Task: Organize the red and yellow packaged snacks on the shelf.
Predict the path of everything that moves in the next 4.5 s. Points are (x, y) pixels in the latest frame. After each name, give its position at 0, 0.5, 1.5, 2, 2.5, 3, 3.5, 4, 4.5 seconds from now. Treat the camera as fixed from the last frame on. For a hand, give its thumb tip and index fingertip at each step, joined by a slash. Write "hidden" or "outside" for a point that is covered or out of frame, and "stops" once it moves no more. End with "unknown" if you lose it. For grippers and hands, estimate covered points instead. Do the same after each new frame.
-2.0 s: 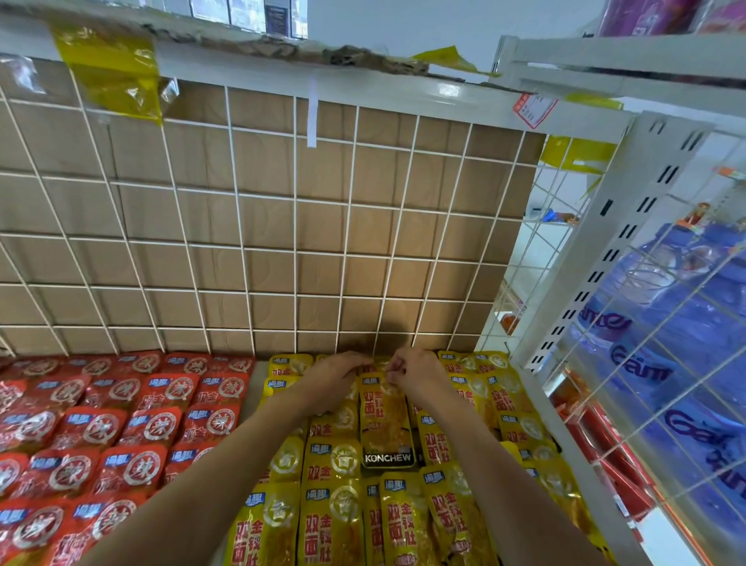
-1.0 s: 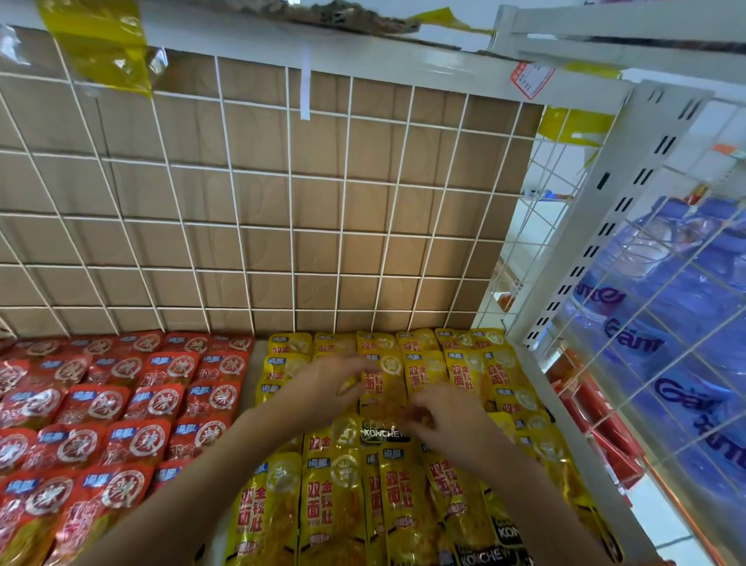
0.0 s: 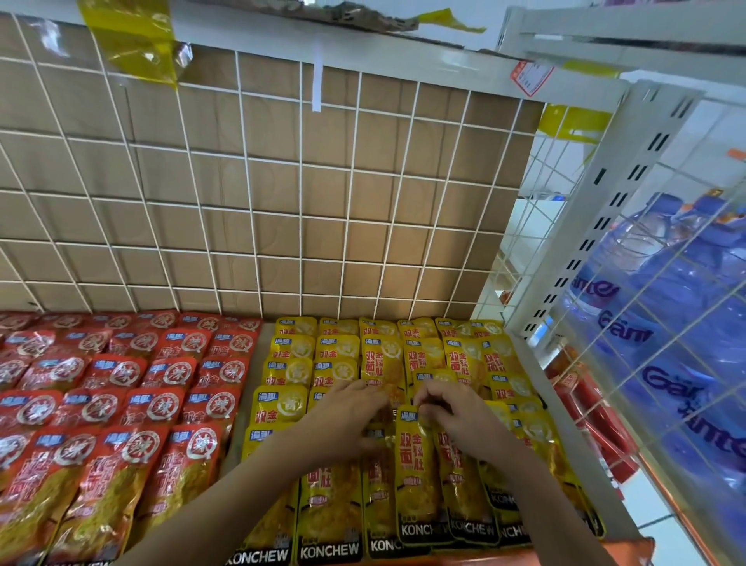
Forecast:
yellow KONCHEW snack packet: (380, 484) (377, 440) (378, 379) (375, 377) (374, 376) (385, 382) (385, 372) stops
yellow KONCHEW snack packet: (418, 475) (415, 462) (386, 454) (385, 446) (385, 445) (377, 404) stops
yellow KONCHEW snack packet: hidden hidden (502, 442) (502, 442) (502, 442) (503, 453) (500, 463) (409, 485) (392, 486)
left hand: (392, 436)/(394, 403) (394, 382)/(400, 377) (373, 351)/(381, 352) (372, 356)/(383, 350) (375, 357)/(382, 347) (404, 375)/(412, 369) (407, 410)/(422, 388) (388, 399)/(398, 377) (367, 400)/(375, 387)
right hand: (419, 404)/(414, 412) (415, 402)/(416, 410) (386, 385)/(382, 386) (386, 378)/(379, 380) (385, 378)/(378, 379) (464, 389)/(463, 389) (495, 406)/(498, 406) (405, 413)/(411, 418) (380, 413)/(385, 401)

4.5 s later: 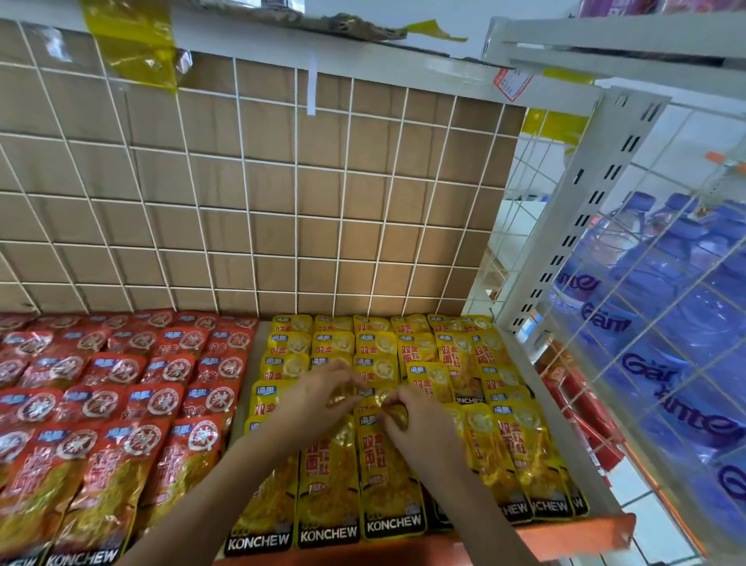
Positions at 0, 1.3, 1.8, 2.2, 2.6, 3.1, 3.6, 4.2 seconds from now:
left hand: (363, 392)/(370, 379) (364, 369)/(368, 368) (363, 379)/(364, 374) (360, 379)/(364, 375) (358, 376)/(361, 374) (367, 381)/(361, 381) (351, 345)/(360, 341) (373, 353)/(371, 350)
right hand: (375, 404)/(380, 393) (357, 443)/(381, 418) (355, 447)/(383, 418) (355, 445)/(382, 411) (354, 448)/(382, 412) (351, 450)/(378, 419) (362, 437)/(377, 406) (353, 445)/(358, 419)

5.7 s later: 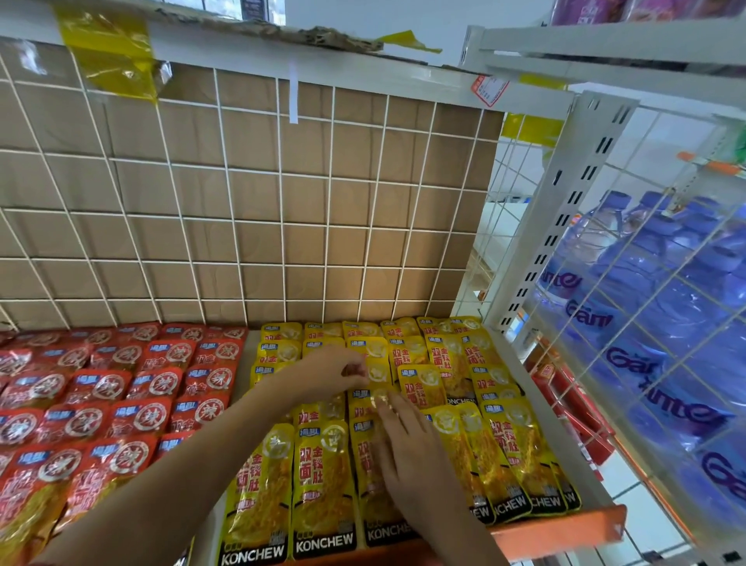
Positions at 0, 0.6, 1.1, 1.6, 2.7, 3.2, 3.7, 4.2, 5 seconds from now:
left hand: (371, 377)/(366, 376) (371, 387)/(365, 385) (350, 358)/(357, 353) (388, 444)/(378, 420) (397, 462)/(396, 391) (396, 397)/(390, 356) (399, 348)/(395, 322) (413, 344)/(404, 326) (403, 359)/(407, 337)
right hand: (379, 420)/(373, 403) (361, 452)/(372, 423) (375, 422)/(382, 379) (383, 365)/(379, 350) (377, 365)/(375, 361) (411, 349)/(412, 328) (430, 369)/(427, 347) (422, 341)/(412, 326) (428, 354)/(425, 348)

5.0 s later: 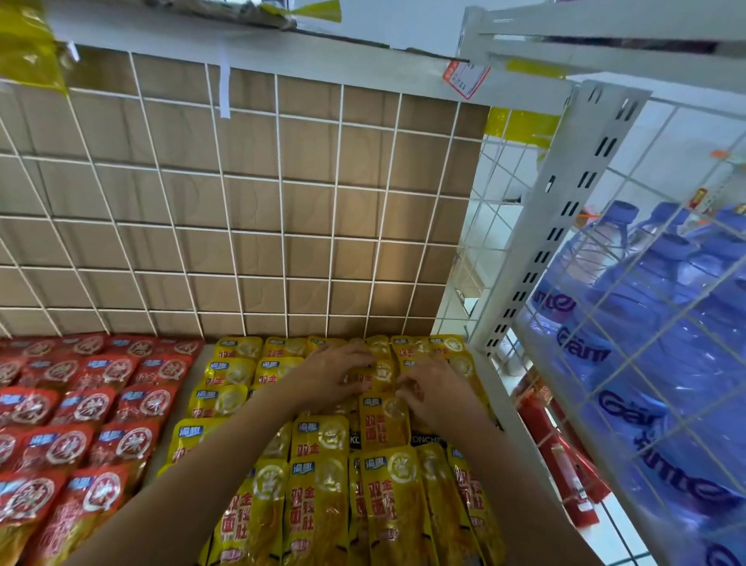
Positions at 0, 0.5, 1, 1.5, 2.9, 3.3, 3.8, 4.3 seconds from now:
yellow KONCHEW snack packet: (384, 420) (385, 419) (377, 415) (375, 413) (371, 412) (373, 423) stops
yellow KONCHEW snack packet: (396, 509) (396, 509) (396, 509) (396, 509) (396, 509) (396, 509) (398, 525) (435, 506)
yellow KONCHEW snack packet: (357, 511) (357, 511) (357, 511) (357, 511) (357, 511) (357, 511) (357, 511) (379, 521)
left hand: (370, 384)/(379, 357) (372, 380)/(380, 353) (356, 357)/(370, 347) (364, 361)/(369, 352) (365, 356)/(369, 355) (366, 353)/(369, 352) (358, 390)/(365, 387) (379, 451)/(381, 432)
right hand: (394, 382)/(394, 373) (398, 392)/(398, 392) (390, 378)/(388, 379) (390, 374)/(389, 374) (390, 378)/(388, 379) (397, 370)/(400, 367) (389, 450)/(399, 446) (447, 437)/(453, 443)

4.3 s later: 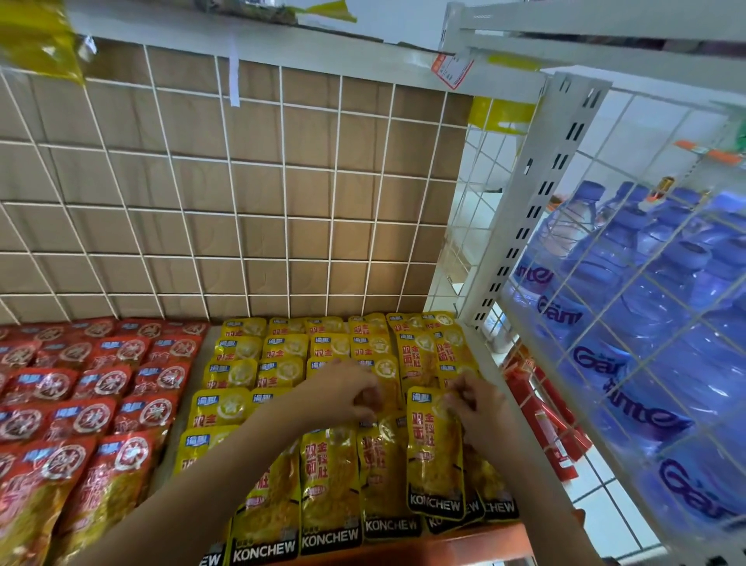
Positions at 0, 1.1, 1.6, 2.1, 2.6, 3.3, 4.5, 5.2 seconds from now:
yellow KONCHEW snack packet: (435, 453) (432, 456) (394, 469) (388, 476) stops
yellow KONCHEW snack packet: (385, 470) (380, 431) (379, 396) (375, 398) (375, 395) (363, 391) (362, 388) (382, 395)
left hand: (382, 412)/(382, 396) (373, 373)/(380, 371) (370, 377)/(375, 373) (367, 379)/(372, 375) (358, 388)/(367, 378) (341, 385)/(355, 379) (344, 383)/(355, 378) (359, 414)/(358, 368)
right hand: (443, 396)/(448, 398) (446, 396)/(448, 400) (402, 404)/(408, 409) (387, 402)/(390, 398) (388, 403)/(391, 394) (349, 401)/(350, 400) (360, 402)/(353, 405) (396, 389)/(395, 385)

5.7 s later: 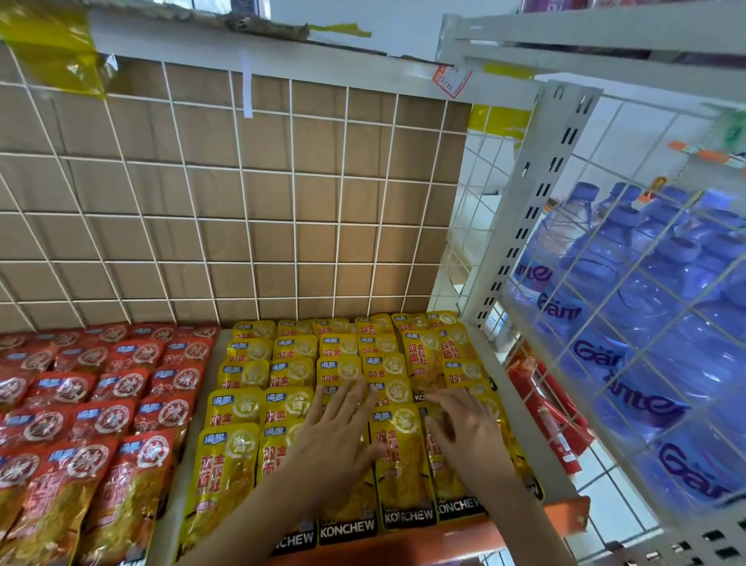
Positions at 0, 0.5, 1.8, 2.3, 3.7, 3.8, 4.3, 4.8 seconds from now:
yellow KONCHEW snack packet: (448, 476) (448, 476) (448, 476) (448, 476) (459, 429) (471, 428) (504, 445) (521, 445)
left hand: (383, 437)/(362, 419) (398, 446)/(388, 376) (386, 366)/(388, 339) (385, 367)/(386, 339) (415, 355)/(421, 342) (415, 356)/(422, 342) (457, 416)/(462, 385) (461, 419)/(457, 388)
right hand: (427, 418)/(425, 405) (429, 418)/(425, 401) (394, 385)/(394, 362) (395, 386)/(394, 363) (459, 383)/(461, 385) (475, 378)/(475, 377) (485, 392)/(493, 382) (501, 392)/(501, 375)

